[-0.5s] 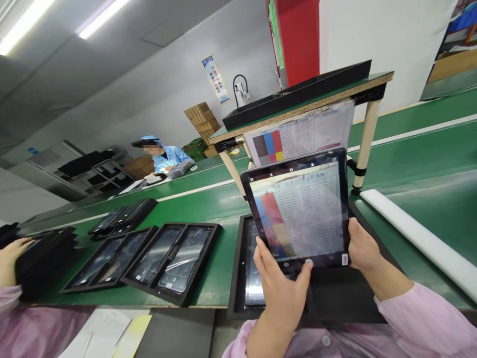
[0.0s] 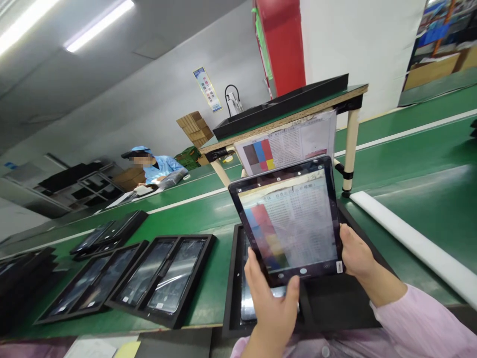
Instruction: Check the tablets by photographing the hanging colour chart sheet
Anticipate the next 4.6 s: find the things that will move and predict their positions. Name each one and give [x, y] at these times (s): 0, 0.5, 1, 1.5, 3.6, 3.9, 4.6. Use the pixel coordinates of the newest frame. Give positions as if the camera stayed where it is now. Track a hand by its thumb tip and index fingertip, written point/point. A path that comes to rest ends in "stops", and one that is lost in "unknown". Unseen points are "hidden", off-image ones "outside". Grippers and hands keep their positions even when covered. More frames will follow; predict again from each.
black tablet: [289, 223] [291, 245] [320, 257] [337, 254] stops
black tablet: [147, 271] [147, 271] [147, 271] [147, 271] [142, 272] [158, 282] [225, 279]
black tablet: [177, 275] [177, 275] [177, 275] [177, 275] [176, 269] [196, 245] [271, 252]
black foam tablet tray: [162, 275] [162, 275] [162, 275] [162, 275] [162, 272] [179, 265] [254, 264]
left hand: [281, 269]/[244, 249] [258, 263]/[258, 246] [282, 267]/[280, 253] [293, 269]/[288, 249] [195, 290]/[190, 288] [213, 264]/[201, 277] [220, 251]/[221, 256]

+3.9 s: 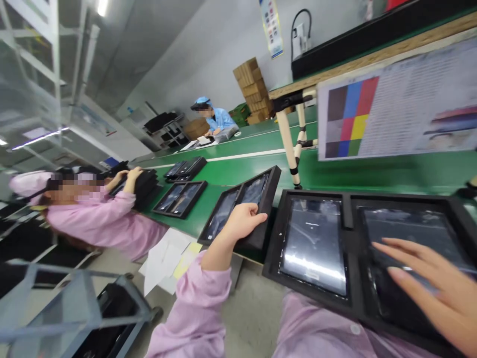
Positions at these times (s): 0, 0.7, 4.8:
black tablet: [222, 214] [317, 238] [307, 235]
black tablet: [253, 195] [340, 231] [418, 259]
black foam tablet tray: [240, 207] [327, 237] [359, 248]
left hand: [265, 217]/[255, 223] [280, 209]/[278, 213] [419, 303]/[430, 289]

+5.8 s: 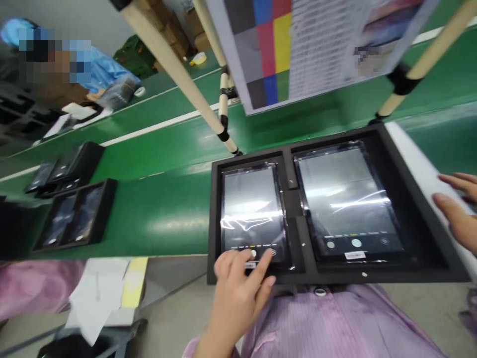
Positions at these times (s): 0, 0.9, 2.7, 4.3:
black tablet: [253, 214] [253, 214] [283, 179] [342, 143]
black foam tablet tray: [302, 211] [303, 214] [308, 240] [308, 240]
long white foam strip: [432, 189] [458, 208] stops
left hand: [261, 272]/[266, 254] [234, 260]/[220, 244] [314, 248]/[230, 204] [320, 226]/[246, 219]
right hand: [427, 195]/[428, 177] [410, 226]/[405, 190] unknown

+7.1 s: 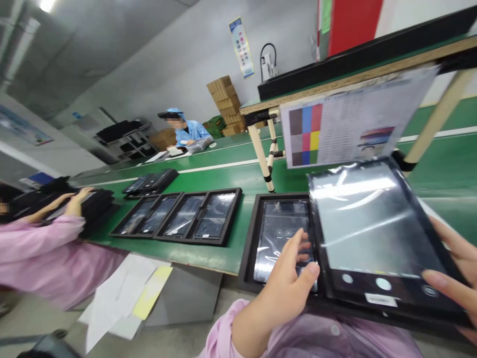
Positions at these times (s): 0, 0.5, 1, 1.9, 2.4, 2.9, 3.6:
black tablet: [373, 234] [339, 205] [335, 202] [337, 227] [371, 243] [390, 248] [380, 246]
left hand: [318, 263]/[309, 231] [332, 264]/[279, 221] [332, 255]/[276, 219] [288, 237]/[281, 217] [304, 250]/[297, 230] [325, 250]/[315, 232] [312, 244]/[303, 220]
right hand: [414, 260]/[414, 217] [400, 226]/[362, 231] [398, 226]/[366, 232] [442, 241]/[394, 194] [459, 228]/[454, 172] [474, 212]/[435, 171] [410, 209]/[382, 201]

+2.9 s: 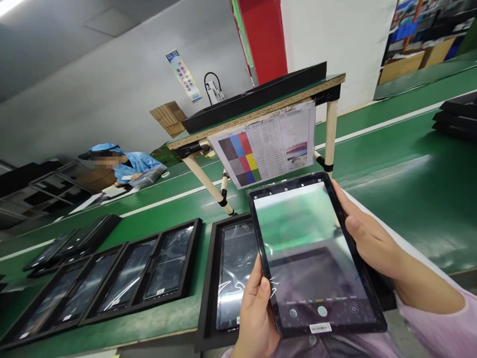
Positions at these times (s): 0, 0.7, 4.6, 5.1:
black foam tablet tray: [148, 270] [148, 270] [154, 266] [223, 286]
left hand: [264, 277]/[260, 256] [256, 272]/[249, 245] [191, 270]/[184, 268] [302, 314]/[288, 302]
right hand: [345, 213]/[327, 180] [325, 211]/[311, 206] unknown

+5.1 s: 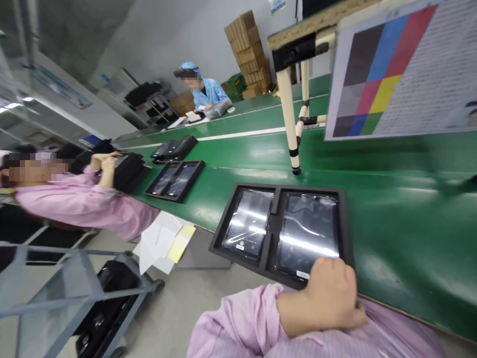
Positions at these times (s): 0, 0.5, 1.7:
black foam tablet tray: [279, 231] [326, 235] [327, 236]
left hand: [361, 301]/[344, 280] outside/[415, 304] [341, 290]/[352, 289]

